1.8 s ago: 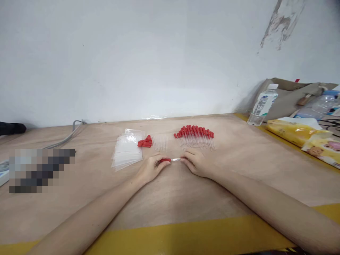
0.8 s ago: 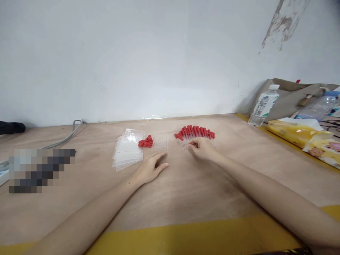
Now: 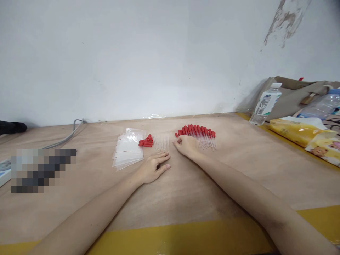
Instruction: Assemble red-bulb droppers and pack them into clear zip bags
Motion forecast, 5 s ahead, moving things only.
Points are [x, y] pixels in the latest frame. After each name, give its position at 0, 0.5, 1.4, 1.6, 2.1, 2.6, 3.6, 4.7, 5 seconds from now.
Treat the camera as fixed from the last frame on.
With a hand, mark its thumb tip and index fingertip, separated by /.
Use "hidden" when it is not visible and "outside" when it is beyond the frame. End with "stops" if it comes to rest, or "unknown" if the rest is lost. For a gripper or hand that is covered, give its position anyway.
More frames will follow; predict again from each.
red rubber bulb: hidden hidden hidden [151, 138] [158, 146] [163, 155] [168, 161] stops
clear dropper tube: hidden [170, 144] [180, 155] [180, 155] [183, 149] [178, 153] [178, 160] stops
left hand: [170, 166]/[173, 157] [166, 159]/[167, 157] [153, 138]/[155, 140] [156, 136]/[157, 138] [163, 148]/[162, 145] [169, 156]/[164, 154] [172, 163]/[172, 164] stops
right hand: [175, 141]/[178, 144] [174, 146]/[175, 147] [187, 155]/[184, 156] [187, 155]/[184, 156] [191, 150]/[189, 151] [185, 154]/[181, 153] [184, 159]/[181, 161] [182, 159]/[181, 163] [184, 159]/[184, 163]

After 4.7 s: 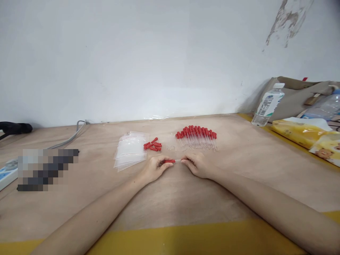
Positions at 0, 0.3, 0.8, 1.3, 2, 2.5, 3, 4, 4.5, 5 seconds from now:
red rubber bulb: [169, 161] [170, 162] [169, 162] [169, 163] [189, 135] hidden hidden hidden hidden hidden
clear dropper tube: [179, 161] [180, 161] [180, 161] [179, 162] [194, 146] hidden hidden hidden hidden hidden
red rubber bulb: hidden hidden hidden hidden [150, 159] [150, 159] [151, 159] [164, 158] [168, 161] [168, 163]
clear dropper tube: hidden hidden hidden hidden hidden hidden [175, 143] [178, 158] [177, 162] [178, 163]
left hand: [173, 164]/[174, 162] [172, 164]/[173, 163] [171, 163]/[171, 164] [173, 165]/[173, 163] [173, 165]/[176, 160] [173, 165]/[177, 160] [158, 156]/[155, 156] [169, 159]/[169, 158] [170, 162]/[172, 162] [172, 164]/[173, 164]
right hand: [183, 160]/[182, 164] [184, 160]/[185, 164] [187, 160]/[186, 165] [183, 161]/[182, 166] [191, 141]/[193, 148] [182, 136]/[184, 139] [179, 145]/[180, 147] [183, 159]/[182, 160] [182, 162]/[180, 164] [182, 162]/[180, 164]

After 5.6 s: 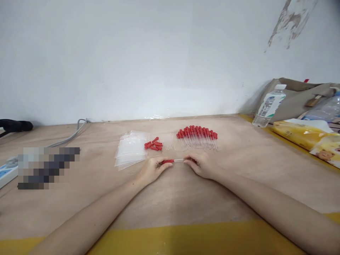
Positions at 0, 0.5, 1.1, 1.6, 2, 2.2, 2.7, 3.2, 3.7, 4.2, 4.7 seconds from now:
red rubber bulb: [168, 161] [168, 164] [173, 161] [186, 132] hidden hidden hidden hidden hidden hidden hidden
clear dropper tube: [180, 161] [179, 163] [183, 161] [189, 143] hidden hidden hidden hidden hidden hidden hidden
red rubber bulb: hidden hidden hidden hidden hidden hidden [152, 145] [163, 152] [165, 155] [167, 158] [169, 160]
clear dropper tube: hidden hidden hidden hidden hidden [174, 144] [177, 154] [183, 161] [184, 155] [178, 160] [178, 161]
left hand: [172, 164]/[173, 161] [173, 167]/[174, 164] [172, 165]/[172, 158] [175, 171]/[180, 163] [174, 169]/[178, 163] [169, 161]/[171, 160] [158, 149]/[161, 145] [164, 154]/[167, 151] [170, 159]/[163, 159] [173, 160]/[170, 159] [172, 161]/[173, 160]
right hand: [186, 160]/[185, 163] [182, 163]/[181, 167] [188, 159]/[187, 163] [186, 137]/[188, 142] [182, 137]/[186, 141] [176, 142]/[176, 143] [180, 156]/[178, 156] [185, 164]/[188, 161] [191, 156]/[189, 157] [186, 161]/[180, 160] [183, 163]/[180, 163]

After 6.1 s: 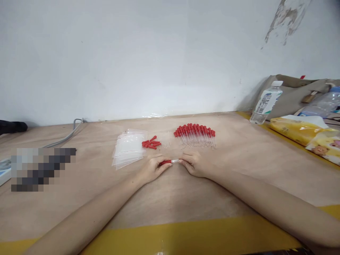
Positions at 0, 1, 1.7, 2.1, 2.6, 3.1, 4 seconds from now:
red rubber bulb: [166, 162] [186, 130] hidden hidden hidden hidden hidden
clear dropper tube: [176, 161] [189, 141] hidden hidden hidden hidden hidden
red rubber bulb: hidden hidden hidden [148, 145] [149, 144] [164, 154] [166, 162]
clear dropper tube: hidden hidden hidden [170, 145] [175, 156] [177, 151] [175, 160]
left hand: [171, 164]/[172, 163] [171, 167]/[176, 160] [171, 166]/[176, 160] [154, 148]/[158, 147] [154, 147]/[156, 148] [165, 156]/[167, 152] [170, 163]/[171, 162]
right hand: [180, 160]/[179, 165] [185, 135]/[188, 140] [174, 136]/[176, 139] [173, 142]/[173, 143] [180, 160]/[184, 159] [183, 153]/[181, 153] [182, 158]/[178, 160]

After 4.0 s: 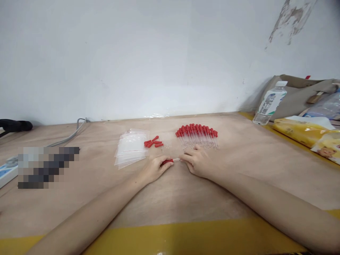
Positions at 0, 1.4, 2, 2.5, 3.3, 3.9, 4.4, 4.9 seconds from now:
red rubber bulb: [168, 161] [168, 161] [183, 131] hidden hidden hidden hidden hidden
clear dropper tube: [177, 160] [178, 162] [185, 142] hidden hidden hidden hidden hidden
red rubber bulb: hidden hidden hidden hidden [152, 143] [157, 146] [166, 154] [169, 156]
clear dropper tube: hidden hidden hidden hidden [170, 142] [177, 149] [180, 161] [179, 156]
left hand: [172, 162]/[173, 162] [173, 164]/[173, 158] [174, 165]/[177, 160] [174, 165]/[177, 160] [158, 147]/[160, 142] [158, 147]/[159, 145] [169, 154]/[170, 154] [172, 158]/[173, 157]
right hand: [184, 158]/[180, 160] [183, 161]/[183, 166] [182, 136]/[184, 139] [179, 135]/[185, 138] [170, 138]/[170, 139] [181, 152]/[180, 156] [183, 161]/[185, 161] [184, 158]/[181, 159]

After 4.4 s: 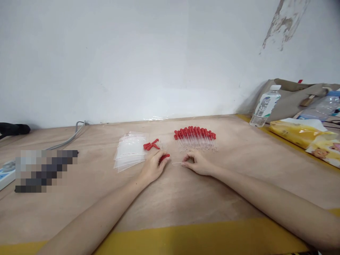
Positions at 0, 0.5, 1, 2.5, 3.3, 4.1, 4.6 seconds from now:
red rubber bulb: [165, 157] [169, 159] [172, 165] [168, 165] [180, 131] hidden hidden
clear dropper tube: [179, 164] [178, 158] [179, 163] [178, 164] [186, 141] hidden hidden
clear dropper tube: hidden hidden hidden hidden hidden [163, 149] [177, 160]
left hand: [169, 157]/[169, 157] [172, 161]/[173, 160] [174, 166]/[176, 167] [173, 167]/[175, 165] [165, 160]/[166, 158] [160, 155]/[163, 154] [156, 149]/[158, 149]
right hand: [183, 164]/[185, 163] [184, 160]/[181, 162] [184, 162]/[180, 166] [180, 163]/[182, 170] [184, 140]/[187, 145] [162, 150]/[166, 152] [183, 165]/[187, 163]

